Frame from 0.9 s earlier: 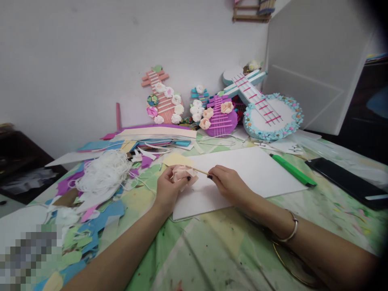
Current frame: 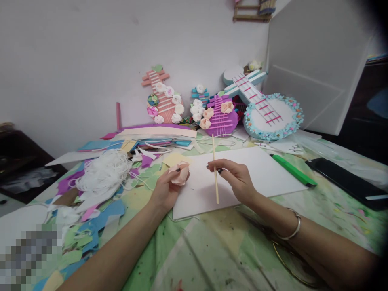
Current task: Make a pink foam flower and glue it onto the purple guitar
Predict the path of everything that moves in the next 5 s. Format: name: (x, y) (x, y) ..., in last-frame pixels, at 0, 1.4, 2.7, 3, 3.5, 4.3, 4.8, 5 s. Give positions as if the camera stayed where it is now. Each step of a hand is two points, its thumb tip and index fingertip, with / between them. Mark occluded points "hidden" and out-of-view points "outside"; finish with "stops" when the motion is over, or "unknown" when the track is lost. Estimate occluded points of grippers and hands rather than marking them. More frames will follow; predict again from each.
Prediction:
pale pink foam flower: (180, 173) (181, 171) (192, 179) (191, 178) (186, 175) (187, 175) (190, 178) (190, 178)
thin wooden stick: (215, 169) (205, 181) (216, 164) (217, 171) (219, 168) (219, 169) (216, 172) (216, 173)
left hand: (181, 172)/(182, 165) (183, 171)/(180, 165) (195, 182)/(189, 169) (194, 179)/(188, 169) (187, 175)/(182, 165) (189, 176)/(183, 166) (192, 180)/(189, 168) (194, 181)/(189, 169)
right hand: (221, 171)/(210, 168) (214, 191)/(204, 190) (214, 166)/(210, 174) (216, 169)/(226, 180) (221, 167)/(230, 177) (219, 167)/(228, 178) (217, 170)/(219, 179) (217, 171)/(219, 180)

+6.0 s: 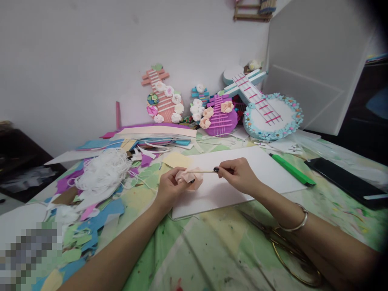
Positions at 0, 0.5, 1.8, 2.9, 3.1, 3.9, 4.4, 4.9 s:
pale pink foam flower: (191, 178) (189, 176) (201, 189) (200, 187) (201, 185) (199, 191) stops
thin wooden stick: (217, 172) (220, 168) (217, 181) (215, 188) stops
left hand: (193, 179)/(190, 174) (190, 179)/(189, 173) (199, 182)/(201, 181) (202, 188)/(199, 181) (200, 184)/(197, 180) (205, 186)/(203, 181) (202, 186)/(200, 179) (205, 189)/(203, 180)
right hand: (217, 168)/(221, 179) (221, 166)/(230, 177) (208, 183)/(204, 178) (209, 186)/(203, 176) (210, 184)/(202, 171) (211, 183)/(206, 182) (208, 186)/(205, 180) (208, 188)/(209, 185)

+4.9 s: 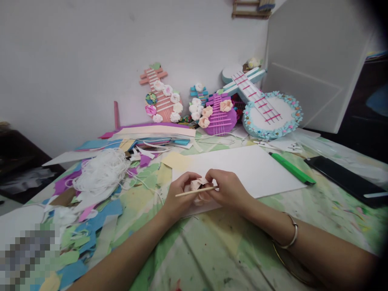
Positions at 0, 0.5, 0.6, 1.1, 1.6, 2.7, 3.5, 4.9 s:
thin wooden stick: (214, 188) (215, 183) (215, 184) (214, 183) (214, 185) (215, 183) (212, 186) (213, 179)
left hand: (204, 189)/(202, 180) (201, 181)/(195, 173) (201, 181)/(193, 171) (202, 181)/(195, 171) (202, 183)/(201, 176) (201, 183)/(198, 183) (212, 197)/(201, 173) (203, 188)/(197, 178)
right hand: (208, 188)/(208, 185) (205, 182)/(205, 172) (204, 181)/(204, 171) (207, 185)/(206, 183) (205, 185)/(207, 183) (207, 185)/(209, 184) (210, 184)/(200, 181) (206, 183)/(206, 182)

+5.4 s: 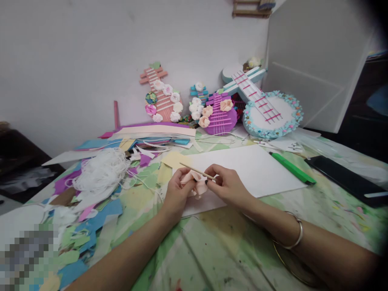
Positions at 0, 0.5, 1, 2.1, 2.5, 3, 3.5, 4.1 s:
thin wooden stick: (213, 179) (216, 174) (217, 170) (214, 179) (214, 180) (213, 181) (213, 179) (217, 180)
left hand: (197, 181)/(194, 172) (198, 188)/(194, 172) (201, 184)/(196, 175) (197, 185)/(197, 176) (198, 181)/(197, 176) (199, 187)/(199, 171) (199, 185)/(195, 176) (189, 182)/(187, 173)
right hand: (209, 183)/(206, 181) (212, 178)/(208, 176) (207, 176)/(209, 174) (207, 182)/(204, 182) (208, 182)/(204, 182) (206, 182)/(202, 182) (202, 182)/(204, 180) (202, 187)/(203, 186)

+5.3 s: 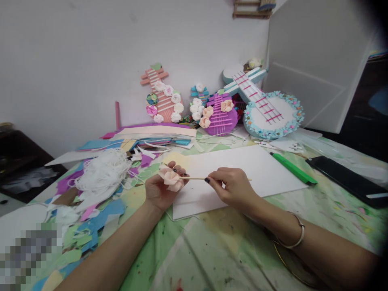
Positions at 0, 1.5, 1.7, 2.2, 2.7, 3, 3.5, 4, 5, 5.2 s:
pale pink foam flower: (172, 178) (178, 172) (178, 171) (196, 182) (195, 182) (195, 180) (195, 183) (197, 181) (197, 185) (197, 185)
thin wooden stick: (212, 179) (209, 175) (208, 174) (214, 179) (214, 179) (213, 182) (209, 190) (223, 169) (214, 182) (215, 181)
left hand: (169, 175)/(172, 164) (184, 175)/(178, 171) (182, 171)/(179, 168) (205, 187)/(198, 177) (205, 185)/(196, 174) (204, 184)/(195, 173) (210, 187)/(198, 177) (201, 185)/(196, 171) (202, 194)/(201, 177) (200, 190)/(199, 179)
right hand: (211, 179)/(210, 186) (210, 175)/(212, 186) (210, 173)/(213, 186) (203, 187)/(209, 182) (206, 184)/(211, 183) (211, 183)/(209, 184) (210, 186)/(210, 189) (219, 174)/(213, 171) (209, 187)/(206, 185) (207, 184)/(207, 184)

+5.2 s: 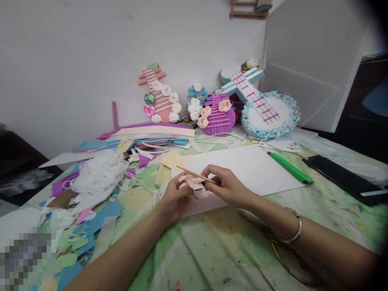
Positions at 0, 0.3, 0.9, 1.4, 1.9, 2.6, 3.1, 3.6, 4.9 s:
pale pink foam flower: (195, 185) (194, 185) (193, 187) (197, 187) (197, 186) (200, 187) (197, 187) (199, 187) (202, 188)
thin wooden stick: (213, 181) (212, 181) (208, 184) (212, 179) (215, 194) (215, 186) (213, 192) (215, 182) (216, 179)
left hand: (198, 190)/(197, 180) (198, 185)/(198, 182) (199, 179)/(193, 179) (204, 190)/(197, 180) (205, 189)/(199, 181) (200, 184)/(202, 181) (201, 185)/(195, 174) (198, 189)/(195, 178) (200, 186)/(199, 179)

